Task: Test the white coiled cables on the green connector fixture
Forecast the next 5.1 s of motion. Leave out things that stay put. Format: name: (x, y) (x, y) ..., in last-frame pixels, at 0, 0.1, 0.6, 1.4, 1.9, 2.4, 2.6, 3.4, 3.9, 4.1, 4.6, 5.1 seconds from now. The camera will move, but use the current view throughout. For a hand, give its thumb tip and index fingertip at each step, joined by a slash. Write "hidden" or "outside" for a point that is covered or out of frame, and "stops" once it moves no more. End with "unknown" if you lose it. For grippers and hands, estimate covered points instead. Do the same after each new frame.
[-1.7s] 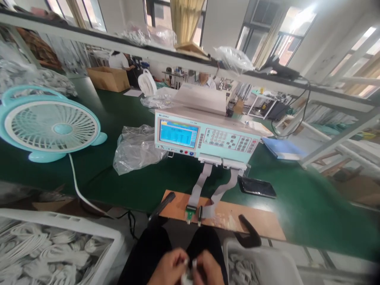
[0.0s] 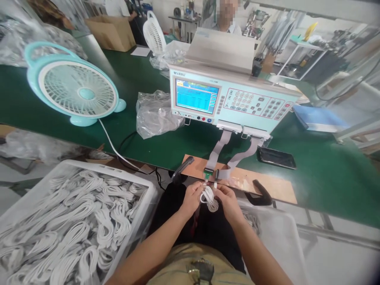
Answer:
white coiled cable: hidden hidden hidden hidden hidden hidden hidden hidden (68, 203) (166, 211) (188, 203) hidden
left hand: (205, 186)/(204, 194) (205, 186)/(205, 193) (207, 185)/(206, 193) (207, 185)/(207, 193) (208, 185)/(207, 194) (209, 185)/(211, 190) (208, 184)/(210, 191) (76, 250)/(103, 225) (79, 204)/(70, 190) (168, 192)/(167, 191) (210, 184)/(206, 192) (210, 182)/(205, 193)

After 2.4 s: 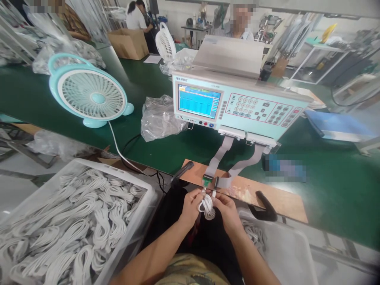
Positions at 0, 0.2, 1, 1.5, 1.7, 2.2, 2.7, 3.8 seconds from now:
white coiled cable: (207, 207) (206, 206) (205, 210) (206, 207) (206, 208) (205, 207) (205, 204) (215, 230)
white coiled cable: hidden hidden hidden (67, 201) (158, 219) (183, 211) hidden (185, 232)
left hand: (207, 193)/(209, 199) (206, 192)/(208, 199) (72, 248)/(99, 226) (76, 204)/(71, 189) (162, 198)/(162, 196) (207, 192)/(204, 201) (208, 190)/(202, 201) (203, 197)/(204, 206)
right hand: (213, 198)/(209, 192) (213, 198)/(210, 193) (209, 199)/(211, 198) (214, 196)/(210, 195) (214, 195)/(210, 195) (211, 197)/(209, 203) unknown

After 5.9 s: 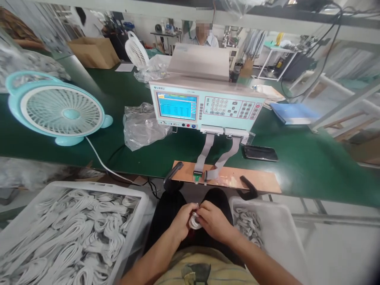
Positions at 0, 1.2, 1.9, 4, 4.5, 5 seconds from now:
white coiled cable: (195, 221) (201, 199) (200, 196) (201, 198) (200, 195) hidden
white coiled cable: hidden hidden hidden (165, 207) (182, 207) (198, 207)
left hand: (199, 205)/(197, 209) (196, 188)/(196, 195) (197, 186)/(198, 193) (182, 201)/(180, 204) unknown
right hand: (199, 216)/(198, 219) (204, 186)/(203, 190) (203, 186)/(202, 190) (203, 186)/(201, 190) (203, 185)/(201, 188) (238, 211)/(242, 218)

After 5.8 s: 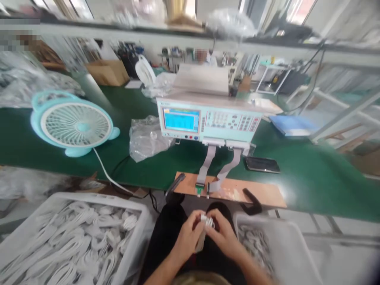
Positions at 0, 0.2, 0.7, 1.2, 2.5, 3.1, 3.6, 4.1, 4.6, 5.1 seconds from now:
white coiled cable: (204, 228) (205, 227) (204, 235) (201, 231) (207, 214) (205, 212) (205, 211) (204, 213) (204, 213) (203, 208)
left hand: (204, 219)/(206, 212) (203, 220)/(207, 215) (203, 219)/(205, 220) (199, 211)/(200, 213) (199, 202)/(201, 207) (199, 197)/(197, 207) (199, 195)/(201, 204) (106, 230)/(106, 219) (118, 211)/(124, 205) (199, 195)/(200, 205)
right hand: (208, 222)/(208, 219) (207, 225)/(210, 223) (206, 224)/(202, 230) (206, 224)/(201, 226) (207, 199)/(207, 204) (206, 198)/(205, 201) (206, 198)/(204, 198) (205, 200)/(206, 198) (204, 201)/(204, 199) (205, 197)/(204, 198)

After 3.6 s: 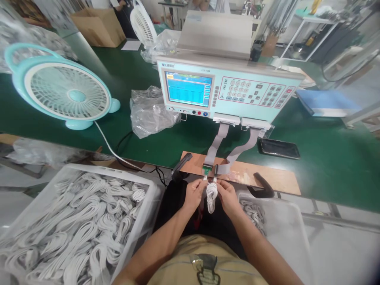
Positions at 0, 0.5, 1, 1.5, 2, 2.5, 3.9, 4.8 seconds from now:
white coiled cable: (211, 196) (210, 197) (210, 198) (210, 193) (219, 204) hidden hidden hidden
white coiled cable: hidden hidden hidden (199, 198) (206, 205) (205, 214) (218, 208) (207, 212)
left hand: (206, 180)/(207, 188) (111, 209)/(111, 198) (122, 191)/(128, 184) (206, 180)/(206, 189) (209, 189)/(207, 199) (208, 193)/(207, 191) (211, 216)/(213, 208) (205, 221)/(208, 200)
right hand: (213, 183)/(210, 183) (211, 185)/(212, 183) (211, 187)/(211, 184) (213, 183)/(210, 183) (221, 195)/(220, 200) (227, 214)/(219, 207) (216, 213)/(214, 201) (213, 210)/(206, 203)

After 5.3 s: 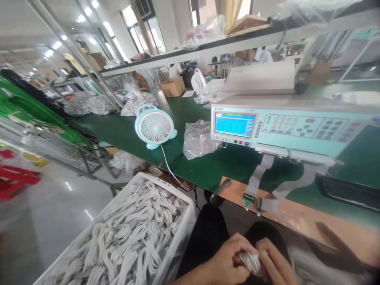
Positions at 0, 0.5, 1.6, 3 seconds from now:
white coiled cable: (251, 262) (254, 265) (257, 233) (254, 232)
left hand: (249, 275)/(259, 257) (258, 256)/(251, 257) (251, 222)/(252, 232) (248, 214)/(249, 224)

